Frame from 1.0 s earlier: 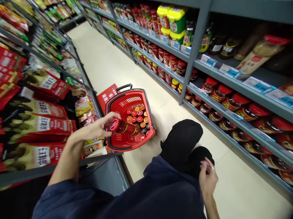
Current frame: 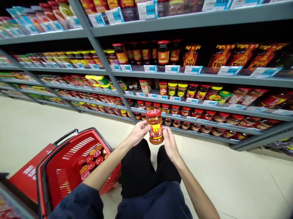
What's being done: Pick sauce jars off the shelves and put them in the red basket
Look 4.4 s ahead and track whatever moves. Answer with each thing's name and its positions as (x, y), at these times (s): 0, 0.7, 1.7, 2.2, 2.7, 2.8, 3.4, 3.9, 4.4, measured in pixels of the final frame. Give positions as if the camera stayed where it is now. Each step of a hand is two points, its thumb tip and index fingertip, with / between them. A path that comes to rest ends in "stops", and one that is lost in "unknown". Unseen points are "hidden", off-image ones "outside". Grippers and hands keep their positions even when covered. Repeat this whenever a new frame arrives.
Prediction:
red-lidded chili sauce jar with yellow label: (155, 127) (146, 127) (166, 149) (175, 154) (167, 134) (163, 130) (163, 108) (163, 93) (191, 67)
left hand: (152, 126)/(157, 122) (145, 126)/(151, 119) (161, 147)/(165, 140) (173, 148)/(177, 139) (164, 132)/(168, 125) (159, 127)/(164, 120) (159, 103)/(165, 100) (157, 85)/(167, 86) unknown
right hand: (165, 128)/(159, 127) (148, 126)/(151, 108) (164, 153)/(172, 137) (176, 154)/(185, 139) (169, 136)/(175, 123) (163, 131)/(170, 117) (161, 107)/(172, 89) (161, 91)/(179, 65) unknown

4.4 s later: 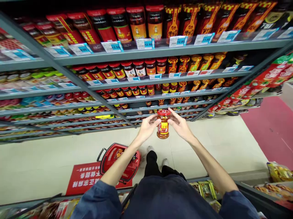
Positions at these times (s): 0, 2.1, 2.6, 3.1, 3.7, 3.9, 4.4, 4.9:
red-lidded chili sauce jar with yellow label: (163, 123) (148, 163) (138, 165) (136, 161) (136, 163) (135, 162) (129, 159) (134, 157)
right hand: (168, 122)/(168, 109) (148, 162)/(157, 144) (138, 163)/(148, 145) (134, 162)/(145, 144) (135, 165)/(145, 147) (133, 164)/(143, 147) (126, 161)/(136, 143) (132, 159)/(140, 144)

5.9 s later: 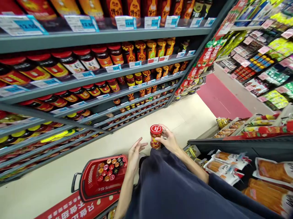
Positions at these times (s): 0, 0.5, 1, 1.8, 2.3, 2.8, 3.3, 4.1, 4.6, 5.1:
red-lidded chili sauce jar with yellow label: (156, 136) (189, 111) (184, 96) (174, 96) (177, 90) (176, 84) (176, 84) (173, 84) stops
left hand: (141, 142)/(143, 138) (179, 119)/(179, 119) (185, 99)/(179, 97) (175, 98)/(172, 94) (177, 91)/(175, 88) (178, 86)/(176, 83) (179, 85)/(176, 82) (175, 84)/(173, 82) (173, 82)/(169, 81) unknown
right hand: (155, 139)/(158, 124) (190, 114)/(187, 104) (186, 95)/(183, 90) (175, 98)/(176, 92) (178, 91)/(178, 86) (177, 87)/(177, 82) (176, 86)/(176, 82) (174, 85)/(174, 81) (174, 82)/(172, 79) (173, 91)/(170, 89)

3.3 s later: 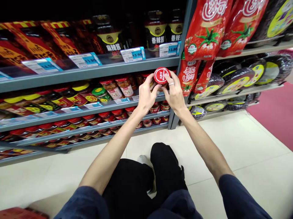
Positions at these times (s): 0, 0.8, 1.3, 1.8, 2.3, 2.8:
left hand: (164, 83)/(159, 73) (162, 83)/(160, 78) (152, 76)/(149, 74) unknown
right hand: (163, 87)/(162, 74) (162, 85)/(161, 73) (163, 78)/(161, 69) (157, 101)/(152, 94) (162, 80)/(159, 70) (163, 81)/(159, 69)

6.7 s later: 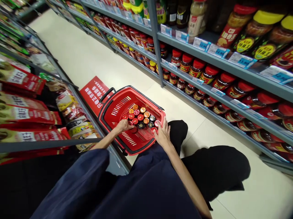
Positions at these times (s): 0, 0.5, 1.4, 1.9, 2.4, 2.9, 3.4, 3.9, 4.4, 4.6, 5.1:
red-lidded dark chili sauce jar: (131, 126) (180, 115) hidden hidden hidden outside (255, 150) (193, 142) (198, 137) (203, 139) (205, 142)
red shopping basket: (133, 120) (122, 130) stops
left hand: (134, 125)/(130, 124) (160, 91)/(155, 93) (266, 117)/(251, 99) (274, 117)/(251, 105) (274, 125)/(253, 110) (224, 119)/(218, 109) (202, 119)/(206, 110) (190, 120)/(194, 114) (191, 120)/(195, 113) stops
right hand: (155, 131)/(158, 122) (164, 120)/(180, 99) (236, 124)/(270, 117) (257, 136)/(292, 128) (243, 131)/(268, 125) (208, 126)/(227, 116) (195, 124)/(207, 115) (184, 124)/(198, 109) (184, 122)/(198, 108) stops

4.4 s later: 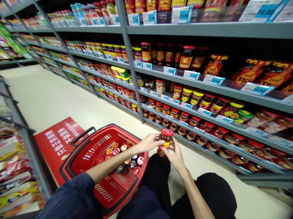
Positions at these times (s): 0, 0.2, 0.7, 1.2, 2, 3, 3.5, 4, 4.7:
red-lidded dark chili sauce jar: (165, 142) (165, 143) (165, 142) (164, 142) (170, 141) (213, 125) (222, 152) (195, 189) (177, 211)
left hand: (167, 143)/(169, 138) (167, 143)/(169, 138) (167, 142)/(170, 137) (168, 142)/(169, 137) (172, 139)/(175, 133) (219, 121)/(212, 117) (225, 155)/(236, 146) (197, 193)/(196, 180) (176, 216)/(180, 196)
right hand: (164, 148)/(171, 135) (164, 147)/(171, 134) (164, 146)/(170, 133) (165, 147)/(170, 134) (172, 145)/(177, 133) (228, 133)/(232, 114) (225, 153)/(232, 139) (197, 190)/(201, 173) (181, 210)/(183, 187)

